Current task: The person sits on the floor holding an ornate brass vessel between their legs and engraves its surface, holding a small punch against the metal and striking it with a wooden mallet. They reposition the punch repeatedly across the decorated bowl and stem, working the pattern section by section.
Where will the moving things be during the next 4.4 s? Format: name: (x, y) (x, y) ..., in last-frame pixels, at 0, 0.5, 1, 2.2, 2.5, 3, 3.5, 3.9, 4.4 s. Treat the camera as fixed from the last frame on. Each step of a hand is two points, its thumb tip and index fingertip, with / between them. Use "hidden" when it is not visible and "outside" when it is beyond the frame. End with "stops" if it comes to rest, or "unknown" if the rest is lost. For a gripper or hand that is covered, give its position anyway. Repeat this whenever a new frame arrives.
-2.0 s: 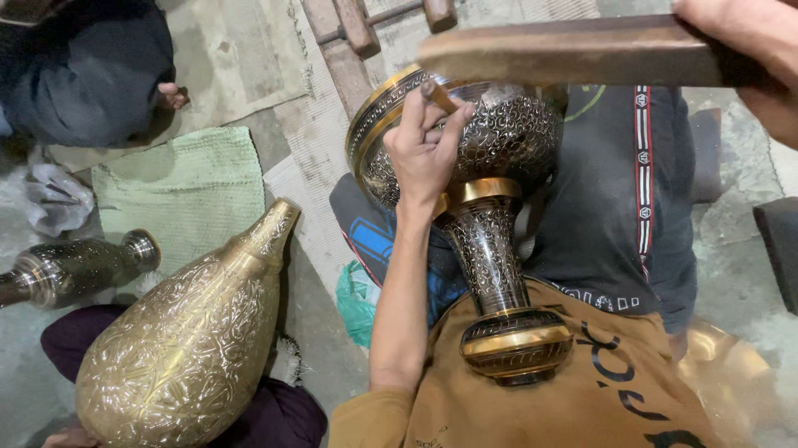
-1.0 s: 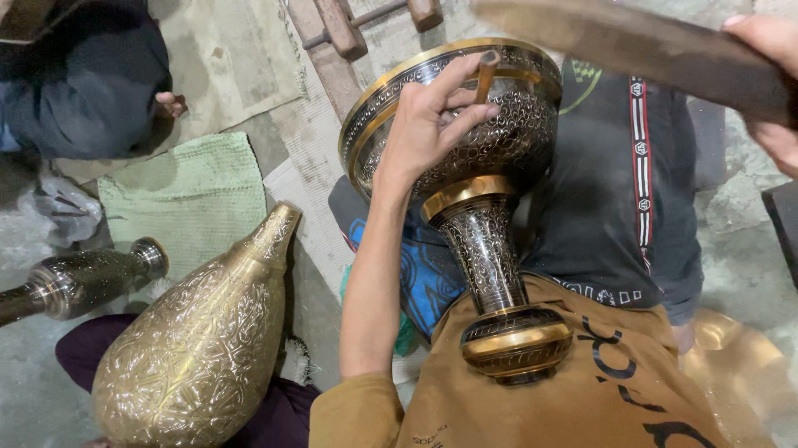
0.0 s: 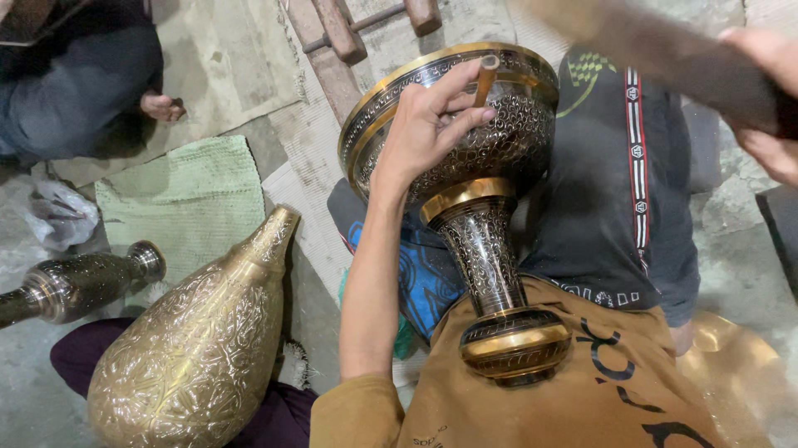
flat wooden mallet: (667, 52) (667, 44) (645, 100) (604, 165) (605, 169) (616, 179) (654, 167) (616, 184) (670, 166)
small engraving punch: (485, 82) (484, 78) (471, 75) (496, 133) (508, 132) (507, 137) (510, 136) stops
left hand: (508, 100)/(502, 26) (508, 95)/(511, 19) (501, 93)/(489, 17) (490, 154)/(507, 116) (495, 154)/(516, 118) (497, 156)/(519, 124) stops
right hand: (737, 108)/(732, 45) (744, 118)/(725, 52) (736, 123)/(709, 65) (642, 235)/(657, 185) (655, 241)/(665, 191) (676, 235)/(676, 196) (659, 231)/(689, 186) (665, 248)/(670, 209) (659, 234)/(695, 188)

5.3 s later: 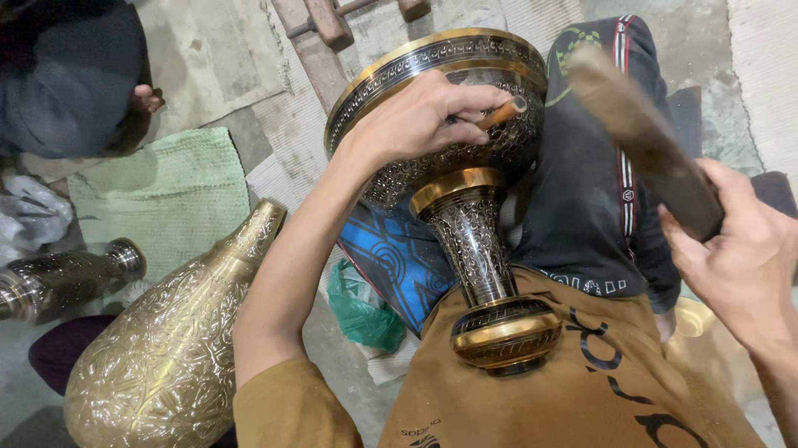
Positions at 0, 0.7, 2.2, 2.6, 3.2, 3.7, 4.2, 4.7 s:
flat wooden mallet: (648, 141) (584, 136) (618, 116) (619, 115) (633, 102) (592, 114) (583, 79) (610, 44)
small engraving punch: (501, 113) (460, 127) (467, 124) (468, 123) (461, 120) (439, 106) (446, 117) (439, 107)
left hand: (486, 140)/(514, 99) (468, 140)/(465, 114) (473, 139)/(477, 107) (469, 137)/(477, 108) (474, 135)/(460, 122) (461, 121)/(442, 83) (468, 124)/(452, 99) (463, 118)/(441, 79)
right hand: (662, 208)/(689, 170) (666, 192)/(651, 131) (735, 166)/(692, 111) (699, 173)/(685, 112) (729, 150)/(694, 97) (688, 159)/(649, 97) (707, 103)/(674, 66) (726, 93)/(683, 55)

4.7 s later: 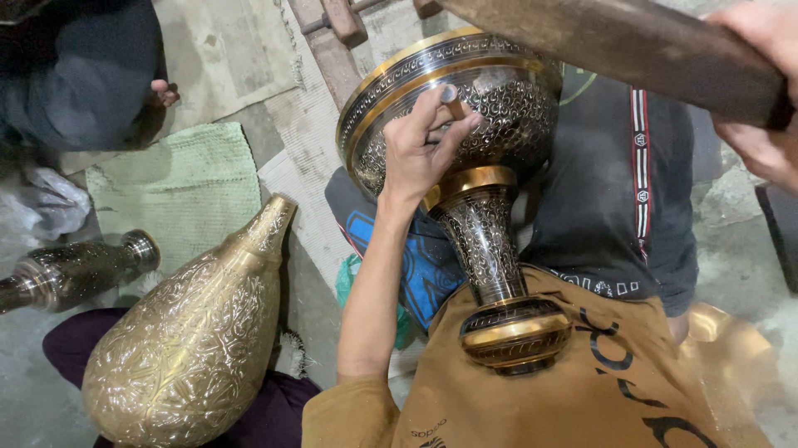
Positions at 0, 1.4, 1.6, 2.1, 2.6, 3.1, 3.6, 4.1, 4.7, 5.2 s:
flat wooden mallet: (630, 40) (610, 45) (612, 47) (617, 76) (608, 136) (662, 130) (662, 137) (623, 152) (756, 216) (633, 140)
small engraving punch: (453, 103) (458, 94) (459, 94) (462, 107) (521, 91) (522, 96) (524, 95) (524, 94) (521, 84) (525, 87)
left hand: (476, 114)/(455, 74) (473, 112)/(462, 75) (474, 114)/(461, 77) (481, 116)/(474, 81) (516, 117)/(537, 63) (507, 122)/(538, 83) (504, 123)/(538, 86) (506, 122)/(536, 86) (508, 116)/(530, 70) (508, 122)/(538, 82)
right hand: (750, 91)/(706, 51) (741, 78)/(698, 31) (736, 82)/(696, 29) (716, 99)/(696, 50) (660, 218)/(671, 158) (645, 218)/(682, 168) (658, 216)/(698, 169) (663, 216)/(675, 180) (707, 195)/(738, 166) (648, 212)/(673, 165)

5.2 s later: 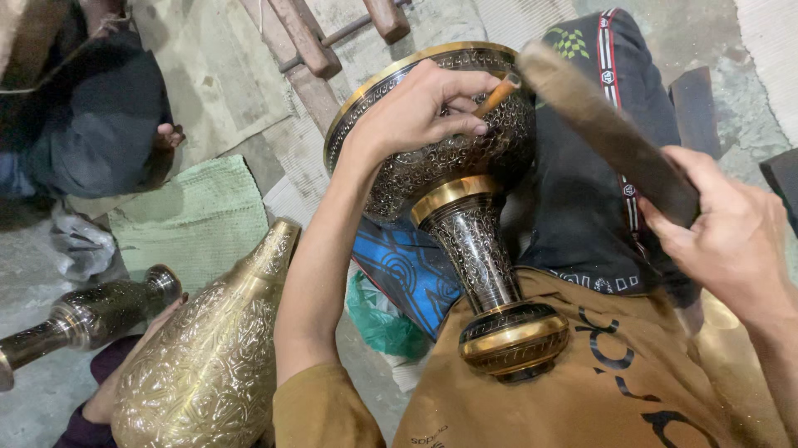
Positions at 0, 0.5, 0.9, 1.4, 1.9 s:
flat wooden mallet: (611, 133) (608, 128) (537, 236) (514, 253) (491, 236)
small engraving punch: (497, 95) (328, 102) (288, 137) (307, 160) (321, 182)
left hand: (486, 129)/(509, 88) (349, 114)/(335, 109) (301, 124)/(300, 120) (305, 141)/(309, 137) (320, 161)/(328, 164)
right hand: (636, 203)/(653, 155) (588, 208)/(598, 183) (573, 330)/(541, 281) (548, 345)/(536, 279) (530, 309)/(535, 261)

